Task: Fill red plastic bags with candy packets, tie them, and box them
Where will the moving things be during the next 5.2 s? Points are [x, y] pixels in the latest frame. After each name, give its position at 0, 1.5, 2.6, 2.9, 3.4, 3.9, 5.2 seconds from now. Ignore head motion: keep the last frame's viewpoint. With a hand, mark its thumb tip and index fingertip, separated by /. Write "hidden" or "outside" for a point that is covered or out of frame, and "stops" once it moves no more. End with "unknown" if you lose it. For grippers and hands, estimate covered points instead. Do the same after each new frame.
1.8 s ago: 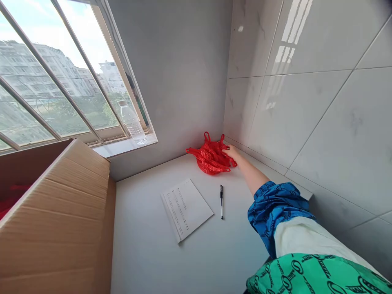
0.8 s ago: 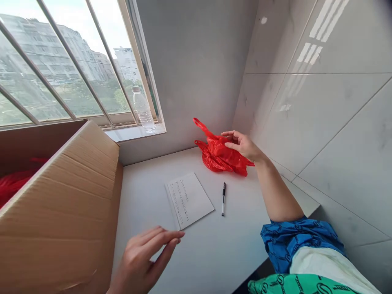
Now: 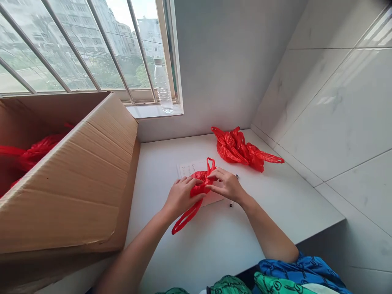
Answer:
red plastic bag of candy: [199, 185] [201, 184] [210, 181] [209, 183] [210, 187] [204, 192] [203, 190]
left hand: [204, 193]/[202, 186] [172, 168]/[174, 170] [180, 201]/[190, 201] [199, 199]/[189, 215] [207, 201]/[209, 200] [196, 207]/[187, 200] [197, 198]/[196, 181]
right hand: [207, 186]/[208, 180] [219, 171]/[217, 170] [238, 162]/[238, 162] [238, 162]/[235, 160] [216, 193]/[214, 196] [226, 200]/[227, 190] [215, 188]/[218, 184]

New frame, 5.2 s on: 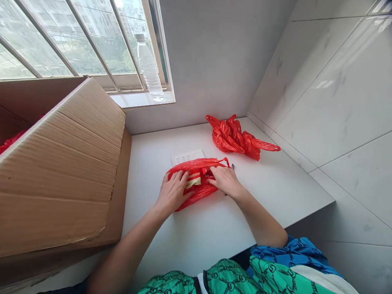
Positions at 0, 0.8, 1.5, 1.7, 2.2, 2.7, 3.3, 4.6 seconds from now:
red plastic bag of candy: [197, 181] [194, 183] [195, 188] [195, 188] [196, 184] [194, 184] [192, 175] [187, 175]
red and white candy packet: hidden [207, 177] [197, 176] [196, 179] [199, 179] [199, 179] hidden hidden
left hand: [191, 189]/[190, 173] [181, 198]/[188, 192] [192, 184]/[192, 188] [193, 185]/[191, 192] [175, 189]/[172, 195] [174, 216]/[167, 222] [132, 129]/[115, 118] [179, 150]/[189, 149]
right hand: [209, 179]/[212, 175] [214, 177]/[212, 174] [202, 178]/[197, 175] [200, 181]/[196, 177] [216, 171]/[215, 163] [227, 161]/[230, 162] [241, 105]/[236, 109] [189, 156]/[186, 153]

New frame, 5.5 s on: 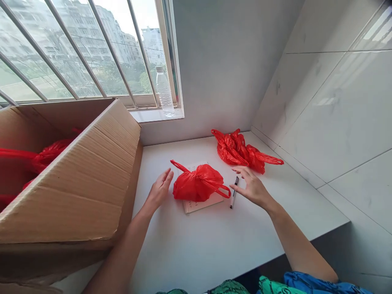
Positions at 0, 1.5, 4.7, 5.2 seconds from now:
red plastic bag of candy: [197, 184] [199, 189] hidden [62, 146]
red plastic bag of candy: [256, 159] [256, 159] [265, 154] [201, 175]
left hand: [173, 171]/[173, 166] [198, 187]/[198, 180] [163, 240]/[173, 242] [176, 192]/[180, 184]
right hand: [230, 185]/[230, 170] [197, 196]/[199, 175] [272, 148]/[268, 148] [221, 165]/[217, 162]

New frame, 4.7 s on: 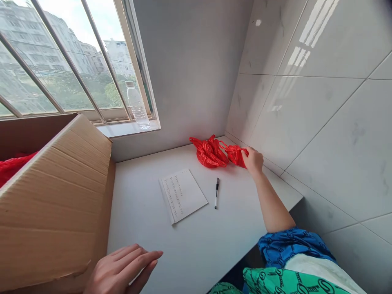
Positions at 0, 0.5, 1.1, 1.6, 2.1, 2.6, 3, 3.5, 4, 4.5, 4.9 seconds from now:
red plastic bag of candy: [238, 156] [184, 184] [179, 203] [179, 197] [178, 195] [183, 199] [179, 194] [187, 197] [189, 198] [187, 207] [184, 202]
left hand: [149, 259]/[161, 258] [159, 205]/[163, 197] [176, 203]/[177, 199] [168, 191]/[169, 186] [157, 191]/[157, 185] [177, 197]/[180, 195] [152, 190]/[150, 187] [164, 216]/[169, 227] [173, 210]/[173, 211] [177, 208]/[181, 203] [173, 203]/[173, 193]
right hand: [242, 150]/[240, 151] [201, 171]/[197, 169] [180, 206]/[184, 199] [190, 188]/[190, 187] [200, 182]/[199, 184] [188, 193]/[186, 190] [205, 172]/[206, 172] [211, 171]/[207, 170] [212, 172]/[207, 167] [188, 202]/[183, 200] [198, 189]/[192, 180]

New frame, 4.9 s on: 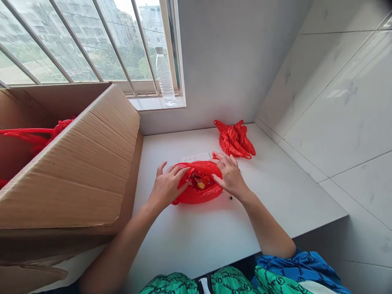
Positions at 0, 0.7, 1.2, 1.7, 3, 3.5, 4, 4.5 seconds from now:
dark red patterned candy packet: [194, 179] [194, 179] [188, 169] [195, 175] [187, 190] stops
red candy packet with white dots: hidden hidden hidden hidden [199, 166] [196, 173] [198, 179] [198, 180]
left hand: [188, 181]/[189, 172] [184, 178]/[185, 172] [185, 168]/[187, 167] [194, 175]/[192, 177] [187, 173]/[190, 165] [193, 175]/[194, 174] [195, 178]/[198, 178] [196, 178]/[194, 187]
right hand: [215, 174]/[209, 163] [212, 173]/[214, 168] [216, 167]/[213, 162] [205, 173]/[203, 179] [209, 168]/[203, 165] [208, 169]/[204, 168] [204, 171]/[205, 178] [203, 173]/[205, 180]

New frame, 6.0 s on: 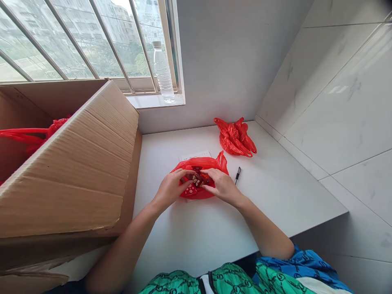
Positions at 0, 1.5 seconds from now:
right hand: [203, 186]/[199, 173] [205, 176]/[203, 168]

